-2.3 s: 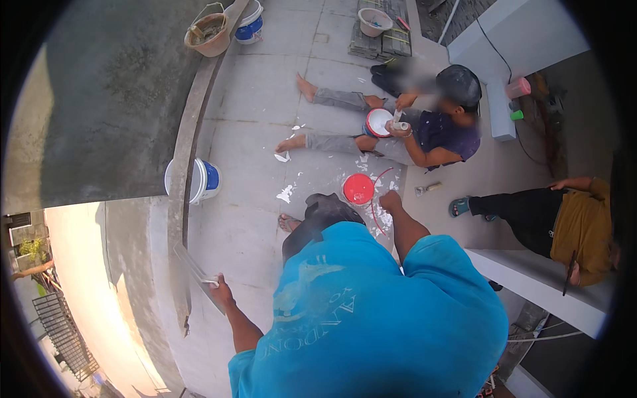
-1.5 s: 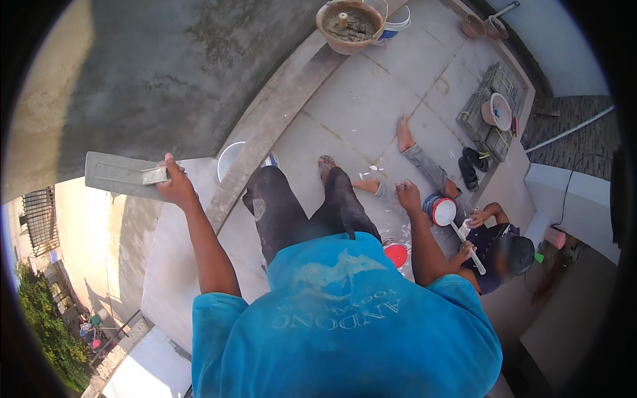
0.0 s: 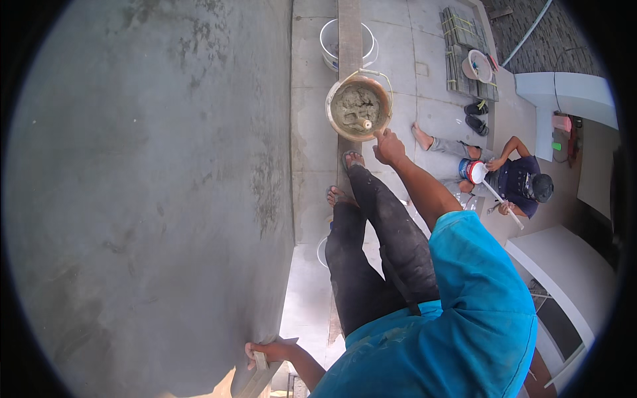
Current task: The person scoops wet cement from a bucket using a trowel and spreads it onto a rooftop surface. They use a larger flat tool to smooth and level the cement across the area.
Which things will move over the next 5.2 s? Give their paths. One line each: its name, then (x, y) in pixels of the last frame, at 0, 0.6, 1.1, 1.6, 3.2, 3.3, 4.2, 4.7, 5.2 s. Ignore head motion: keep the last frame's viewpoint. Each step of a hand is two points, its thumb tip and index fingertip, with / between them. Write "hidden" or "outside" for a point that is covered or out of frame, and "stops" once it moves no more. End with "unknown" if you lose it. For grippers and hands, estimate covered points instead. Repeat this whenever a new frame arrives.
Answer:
rectangular plastering float: (261, 376) (271, 373) (269, 385) (275, 384) (284, 348) (282, 343) (300, 293) outside outside
wooden-handled trowel: (364, 120) (370, 118) (379, 123) (362, 122) (368, 128) (369, 126) hidden hidden hidden
left hand: (246, 347)/(249, 347) (246, 372)/(247, 373) (239, 382)/(243, 378) (241, 382)/(252, 382) (310, 351)/(310, 357) (309, 347)/(309, 353) (311, 296)/(311, 298) outside outside
right hand: (377, 147)/(378, 136) (388, 130)/(391, 125) (382, 130)/(390, 132) (363, 126)/(362, 137) (370, 139)/(369, 140) (372, 139)/(370, 141) unknown

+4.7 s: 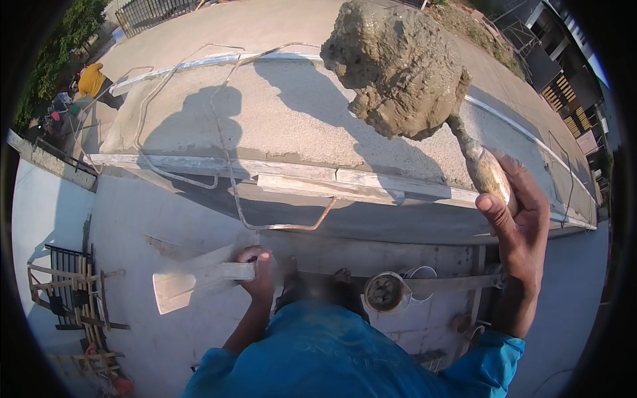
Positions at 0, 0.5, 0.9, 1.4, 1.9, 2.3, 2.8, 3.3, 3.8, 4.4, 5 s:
rectangular plastering float: (199, 279) (179, 234) (166, 211) (175, 196) (179, 202) (224, 240) (275, 291) (220, 238) (246, 249) (287, 243) (285, 242)
wooden-handled trowel: (443, 114) (375, 107) (395, 112) (417, 125) (525, 187) (470, 312) (387, 316) (380, 301) (370, 295) (372, 295) (425, 321)
bent rebar clamp: (219, 129) (227, 144) (240, 121) (287, 98) (387, 114) (421, 125) hidden hidden hidden hidden hidden
left hand: (262, 256)/(256, 249) (275, 228)/(256, 196) (279, 229)/(263, 183) (291, 242)/(286, 185) (327, 266)/(319, 242) (320, 247)/(308, 246) (295, 236)/(292, 215) (220, 266)/(219, 263) (237, 270)/(236, 269) (275, 261)/(274, 255) (273, 262)/(269, 258)
right hand: (476, 200)/(487, 154) (415, 184)/(412, 135) (427, 198)/(430, 147) (435, 193)/(449, 155) (542, 234)/(516, 213) (446, 336)/(453, 328) (380, 322)/(380, 326) (372, 306)/(373, 306) (369, 294)/(364, 296) (367, 298)/(363, 298) (411, 339)/(413, 335)

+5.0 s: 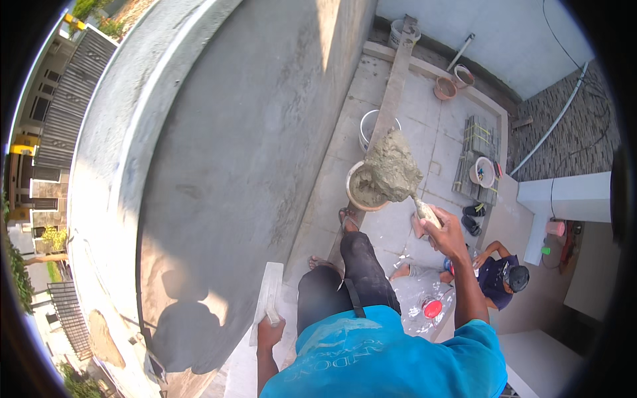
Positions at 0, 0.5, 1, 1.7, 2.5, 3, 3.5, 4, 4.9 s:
rectangular plastering float: (267, 301) (260, 300) (239, 378) hidden hidden hidden hidden hidden hidden
wooden-handled trowel: (408, 189) (62, 52) (101, 76) (98, 54) hidden hidden (70, 95) (95, 15) (54, 97)
left hand: (283, 320)/(279, 320) (281, 326)/(278, 322) (266, 365)/(270, 366) unknown
right hand: (421, 222)/(419, 210) (129, 87)/outside (172, 74)/(124, 45) (175, 28)/(137, 1) unknown

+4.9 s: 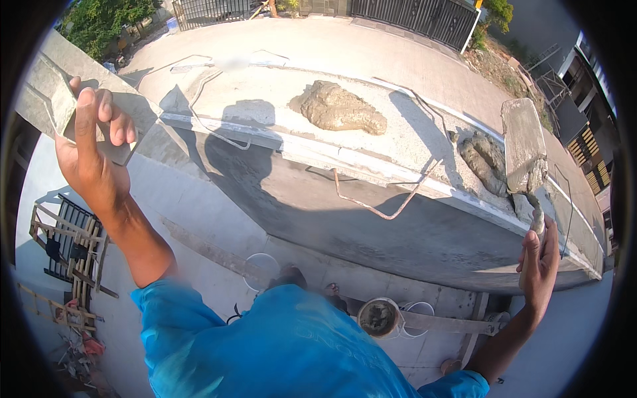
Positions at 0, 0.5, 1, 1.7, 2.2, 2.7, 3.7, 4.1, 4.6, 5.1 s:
rectangular plastering float: (85, 99) (130, 128) (149, 137) (155, 134) (157, 123) (160, 113) (163, 107) stops
wooden-handled trowel: (530, 179) (391, 124) (332, 120) (315, 105) (386, 123) (289, 117) (301, 101) (343, 98) (315, 105) (392, 143)
bent rebar clamp: (192, 104) (192, 104) (192, 104) (196, 83) (195, 71) (195, 63) (190, 64) stops
left hand: (87, 98)/(90, 76) (184, 135)/(180, 135) (201, 142)/(196, 145) (202, 143)/(198, 142) (199, 135)/(195, 130) (196, 131)/(195, 128) (193, 130)/(191, 126) stops
right hand: (531, 230)/(538, 215) (421, 143)/(404, 153) (336, 131)/(340, 158) (328, 135)/(351, 111) (394, 150)/(423, 135) (282, 139)/(313, 152) (296, 116)/(323, 128) (354, 123)/(377, 106) (310, 123)/(335, 140) (383, 172)/(419, 163)

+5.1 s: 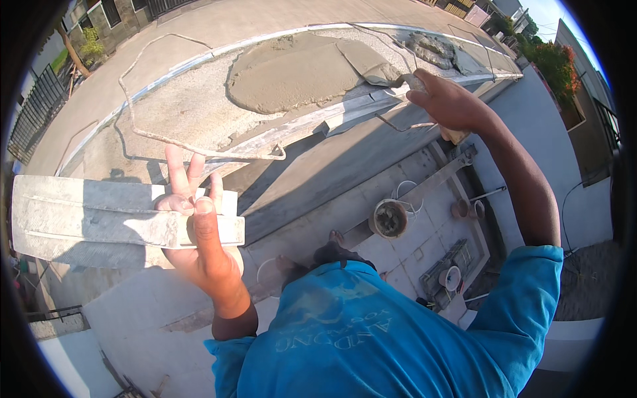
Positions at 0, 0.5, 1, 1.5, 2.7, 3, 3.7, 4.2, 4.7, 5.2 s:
rectangular plastering float: (124, 221) (133, 221) (134, 220) (143, 227) (132, 224) (129, 225) (129, 228) (131, 226) (154, 244) (240, 242)
wooden-handled trowel: (386, 74) (303, 121) (399, 113) (385, 89) (344, 55) (360, 48) (289, 64) (318, 94) (473, 70) (474, 72)
bent rebar clamp: (129, 101) (132, 95) (137, 90) (142, 87) (135, 92) (134, 90) (130, 93) (133, 83) (161, 74) (197, 74)
left hand: (206, 203)/(188, 204) (199, 194)/(183, 190) (200, 203)/(176, 181) (193, 204)/(188, 207) (206, 204)/(191, 212) (203, 205)/(189, 209) (203, 203)/(190, 210) (195, 208)/(184, 182) (185, 211)/(164, 187) (225, 220)/(202, 210)
right hand: (407, 99)/(411, 78) (348, 150)/(353, 125) (449, 157)/(448, 122) (420, 120)/(421, 97) (378, 74)/(376, 52) (389, 64)/(389, 53) (314, 78)/(324, 64) (368, 110)/(377, 103) (488, 80)/(483, 85) (489, 81)/(482, 89)

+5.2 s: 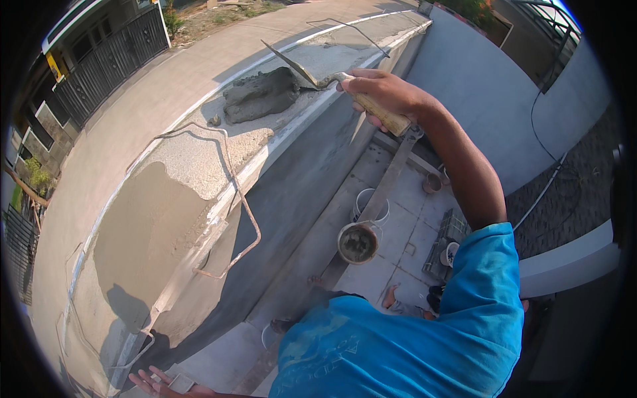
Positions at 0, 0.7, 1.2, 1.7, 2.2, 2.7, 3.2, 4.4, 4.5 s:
rectangular plastering float: (174, 388) (241, 323) (233, 343) (186, 344) (178, 375) stops
wooden-handled trowel: (320, 85) (309, 86) (296, 94) (240, 124) (228, 156) (245, 178) (230, 179) (332, 70) (284, 78)
bent rebar clamp: (229, 164) (230, 173) (211, 170) (148, 203) (103, 279) (96, 285) (99, 289) (110, 298) (110, 297)
left hand: (154, 382)/(143, 375) (286, 239)/(258, 222) (273, 252)/(252, 239) (248, 302)/(190, 272) (225, 328)/(171, 300) (222, 329)/(172, 303) (221, 329)/(169, 306) stops
right hand: (346, 86)/(347, 97) (335, 78)/(333, 82) (320, 88)/(326, 86) (264, 128)/(273, 105) (260, 165)/(270, 148) (296, 188)/(299, 169) (287, 183)/(287, 163) (352, 74)/(353, 56) (317, 82)/(315, 64)

